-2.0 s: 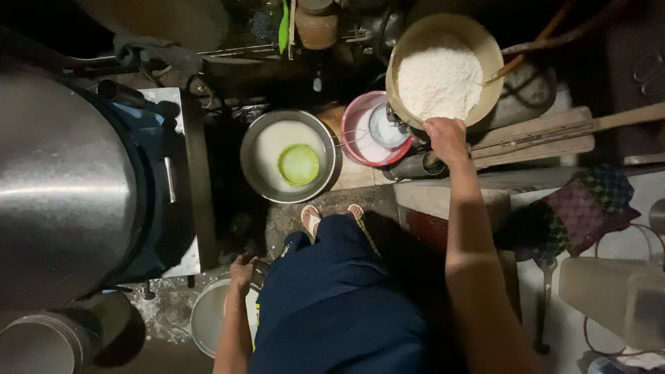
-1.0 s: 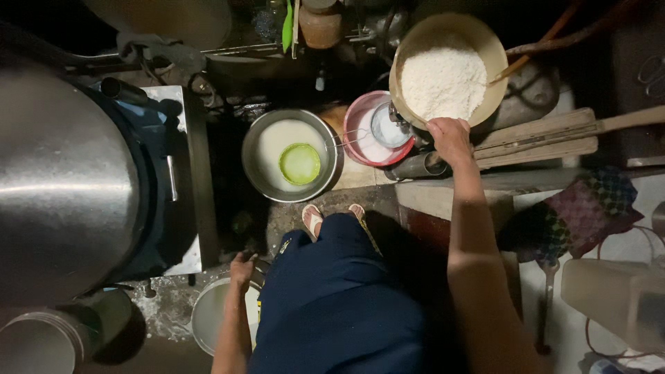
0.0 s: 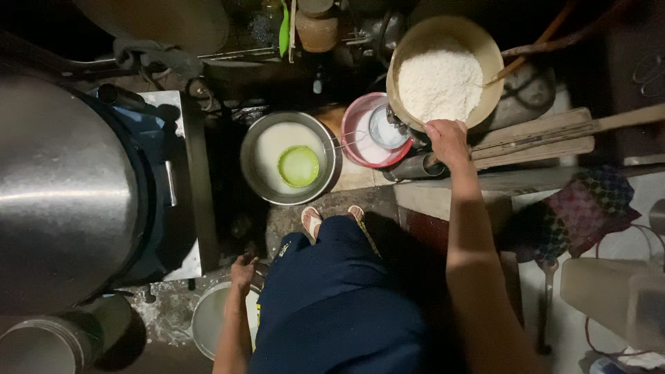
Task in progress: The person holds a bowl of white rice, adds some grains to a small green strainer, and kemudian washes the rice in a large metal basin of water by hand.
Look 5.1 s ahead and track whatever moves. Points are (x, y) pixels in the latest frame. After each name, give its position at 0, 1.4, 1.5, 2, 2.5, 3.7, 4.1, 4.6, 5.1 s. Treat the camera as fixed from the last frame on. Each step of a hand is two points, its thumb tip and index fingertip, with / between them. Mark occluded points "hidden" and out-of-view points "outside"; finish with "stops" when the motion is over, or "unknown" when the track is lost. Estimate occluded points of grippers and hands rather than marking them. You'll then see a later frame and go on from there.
left hand: (262, 255)/(254, 253) (290, 258)/(281, 258) (297, 255)/(287, 254) (289, 234)/(278, 233) (290, 242)/(281, 239) (292, 253)/(284, 251) (296, 250)/(285, 248) (297, 253)/(287, 251) (295, 240)/(285, 238)
right hand: (421, 125)/(423, 125) (450, 112)/(457, 120) (452, 96)/(463, 108) (448, 87)/(444, 87) (413, 116)/(400, 114) (444, 115)/(443, 92) (446, 112)/(447, 93) (486, 81)/(484, 80) (438, 130)/(435, 118)

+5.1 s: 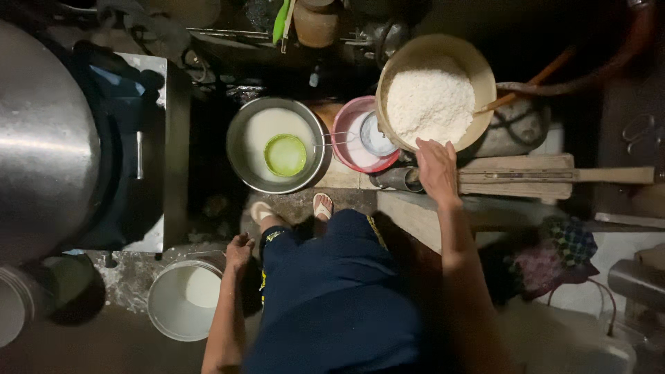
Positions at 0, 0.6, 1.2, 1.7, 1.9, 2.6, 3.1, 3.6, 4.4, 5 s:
thin orange hose: (524, 90) (524, 90) (524, 90) (524, 90) (524, 90) (524, 90) (539, 85) (548, 76) (517, 78) (511, 80)
left hand: (259, 235)/(251, 230) (365, 138)/(370, 109) (416, 150)/(397, 118) (420, 147)/(402, 123) (418, 147)/(397, 117) (414, 148)/(403, 127) (402, 148)/(394, 115) (412, 156)/(376, 109) stops
right hand: (416, 155)/(416, 142) (428, 128)/(415, 138) (478, 96)/(467, 98) (480, 96)/(465, 100) (475, 99)/(462, 103) (436, 116)/(436, 105) (513, 103)/(533, 88) (499, 97)/(492, 106) (466, 92)/(479, 93) (462, 108)/(470, 99)

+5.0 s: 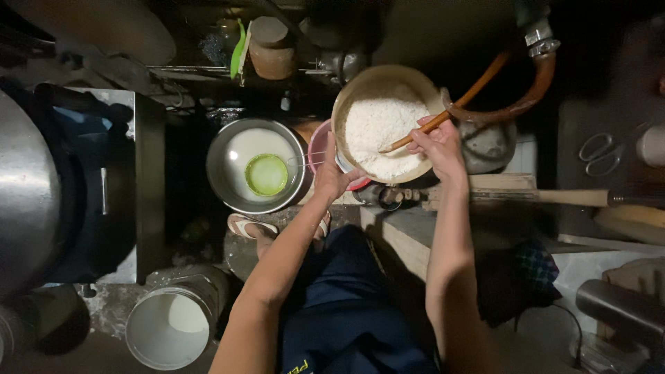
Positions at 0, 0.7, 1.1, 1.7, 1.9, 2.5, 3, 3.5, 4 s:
thin orange hose: (458, 105) (476, 100) (473, 107) (457, 106) (456, 105) (483, 100) (483, 109) (477, 108) (477, 108)
left hand: (366, 178)/(332, 137) (367, 178)/(333, 137) (367, 179)/(332, 138) (367, 179)/(332, 138) (365, 177)/(332, 137) (366, 180)/(332, 138) (364, 180)/(330, 139) (349, 162)/(334, 137) (342, 175)/(338, 141)
right hand: (412, 134)/(420, 125) (439, 133)/(450, 137) (434, 139)/(445, 141) (407, 135)/(416, 133) (404, 124)/(410, 118) (435, 108)/(444, 104) (443, 136)/(442, 144) (445, 163)/(452, 160) (428, 166)/(447, 153)

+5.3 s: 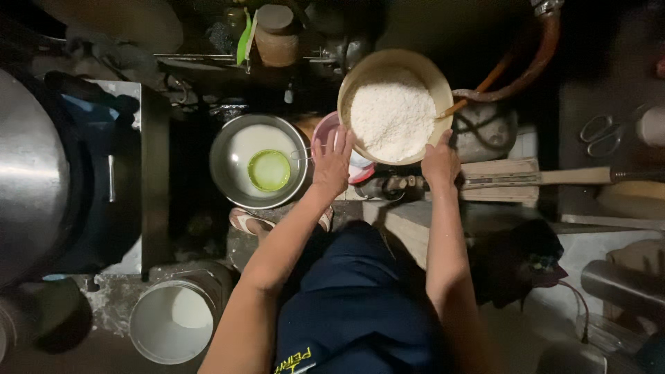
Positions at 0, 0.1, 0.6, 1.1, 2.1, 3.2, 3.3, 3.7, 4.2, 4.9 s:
left hand: (346, 180)/(351, 136) (341, 180)/(350, 137) (334, 174)/(350, 139) stops

